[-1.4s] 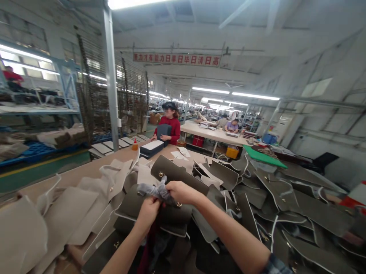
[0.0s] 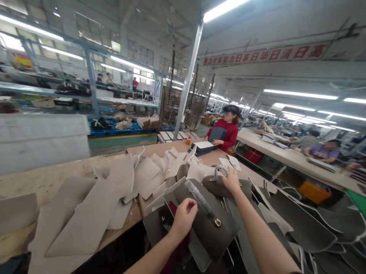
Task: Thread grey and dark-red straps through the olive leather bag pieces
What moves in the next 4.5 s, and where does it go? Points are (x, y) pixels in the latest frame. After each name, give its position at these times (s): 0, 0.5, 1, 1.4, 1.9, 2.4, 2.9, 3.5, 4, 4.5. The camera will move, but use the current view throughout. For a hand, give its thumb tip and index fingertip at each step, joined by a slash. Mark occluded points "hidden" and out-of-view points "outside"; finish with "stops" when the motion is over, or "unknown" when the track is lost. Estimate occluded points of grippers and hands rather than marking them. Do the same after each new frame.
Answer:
dark-red fabric strap: (177, 250) (180, 219) (171, 248) (167, 255) (170, 267) (192, 195) (191, 219) (191, 212) (199, 208) (206, 200)
olive leather bag piece with handle: (203, 217) (209, 218) (204, 227) (198, 238) (195, 237) (209, 225) (213, 218) (206, 225) (201, 210) (201, 210)
olive leather bag piece with handle: (226, 186) (222, 181) (220, 193) (217, 204) (215, 205) (218, 191) (231, 182) (229, 195) (233, 187) (233, 187)
left hand: (197, 207)/(197, 207) (206, 209)/(208, 205) (190, 204)/(192, 208) (178, 207)/(177, 218) (184, 246)/(183, 243) (188, 201)/(188, 192) (212, 186)/(211, 185) (208, 193)/(206, 191) (157, 245)/(155, 251) (174, 180)/(175, 171)
right hand: (225, 177)/(228, 168) (203, 190)/(205, 192) (199, 206)/(199, 207) (190, 218)/(190, 217) (192, 218)/(192, 222) (198, 199)/(197, 202) (212, 185)/(206, 189) (210, 193)/(207, 192) (236, 165)/(233, 163) (281, 95)/(281, 88)

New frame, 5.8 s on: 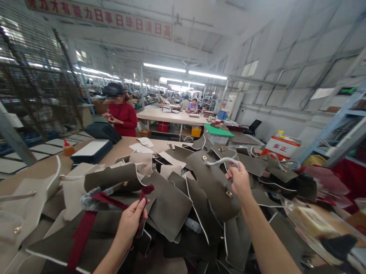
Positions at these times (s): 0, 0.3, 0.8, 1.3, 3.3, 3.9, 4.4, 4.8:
dark-red fabric strap: (109, 202) (114, 203) (114, 203) hidden (76, 209) (96, 205) (91, 213) (97, 213)
olive leather bag piece with handle: (214, 183) (230, 183) (239, 186) (249, 190) hidden hidden hidden hidden
olive leather bag piece with handle: hidden (239, 231) (234, 219) (230, 210) (234, 230) (213, 221) (214, 201) (204, 156)
left hand: (147, 200)/(149, 204) (148, 201)/(150, 205) (149, 204)/(152, 213) unknown
right hand: (228, 168)/(228, 165) (247, 160)/(250, 162) unknown

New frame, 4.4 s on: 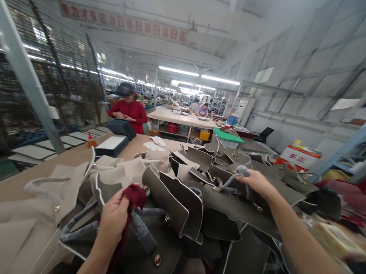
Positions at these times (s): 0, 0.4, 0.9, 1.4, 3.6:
dark-red fabric strap: (134, 198) (139, 198) (96, 241) (131, 233) hidden
olive leather bag piece with handle: (240, 202) (234, 157) (127, 195) (139, 203) (128, 203)
left hand: (135, 190)/(136, 185) (138, 192)/(140, 187) (150, 189)/(148, 198) (153, 198)/(156, 200) unknown
right hand: (237, 178)/(240, 180) (238, 133)/(241, 136) (142, 195)/(141, 188) (150, 195)/(143, 202) (126, 193)/(129, 193)

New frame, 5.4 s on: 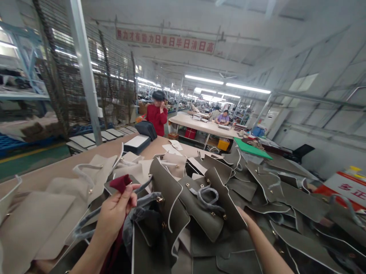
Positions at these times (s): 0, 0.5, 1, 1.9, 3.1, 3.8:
dark-red fabric strap: (120, 185) (139, 185) (153, 188) (114, 233) (115, 169) hidden
olive leather bag piece with handle: (205, 207) (211, 206) (214, 176) (152, 187) (161, 213) hidden
olive leather bag piece with handle: hidden hidden hidden hidden (209, 213) (149, 159)
left hand: (133, 186)/(139, 186) (149, 189)/(153, 188) (157, 193)/(161, 192) (163, 204)/(162, 217) (131, 172)/(136, 173) (157, 193)/(160, 196)

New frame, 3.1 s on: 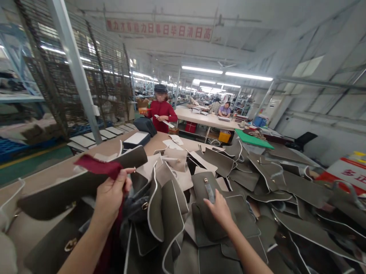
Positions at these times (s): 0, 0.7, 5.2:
dark-red fabric strap: (109, 169) hidden (151, 192)
olive leather bag piece with handle: (210, 205) (141, 157) (128, 167)
left hand: (126, 171)/(132, 171) (155, 190)/(159, 192) (152, 193)/(151, 185)
right hand: (207, 196)/(211, 189) (155, 178)/(143, 178) unknown

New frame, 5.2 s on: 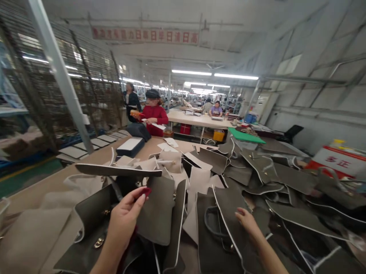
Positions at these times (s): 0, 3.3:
left hand: (146, 194)/(146, 187) (151, 201)/(147, 190)

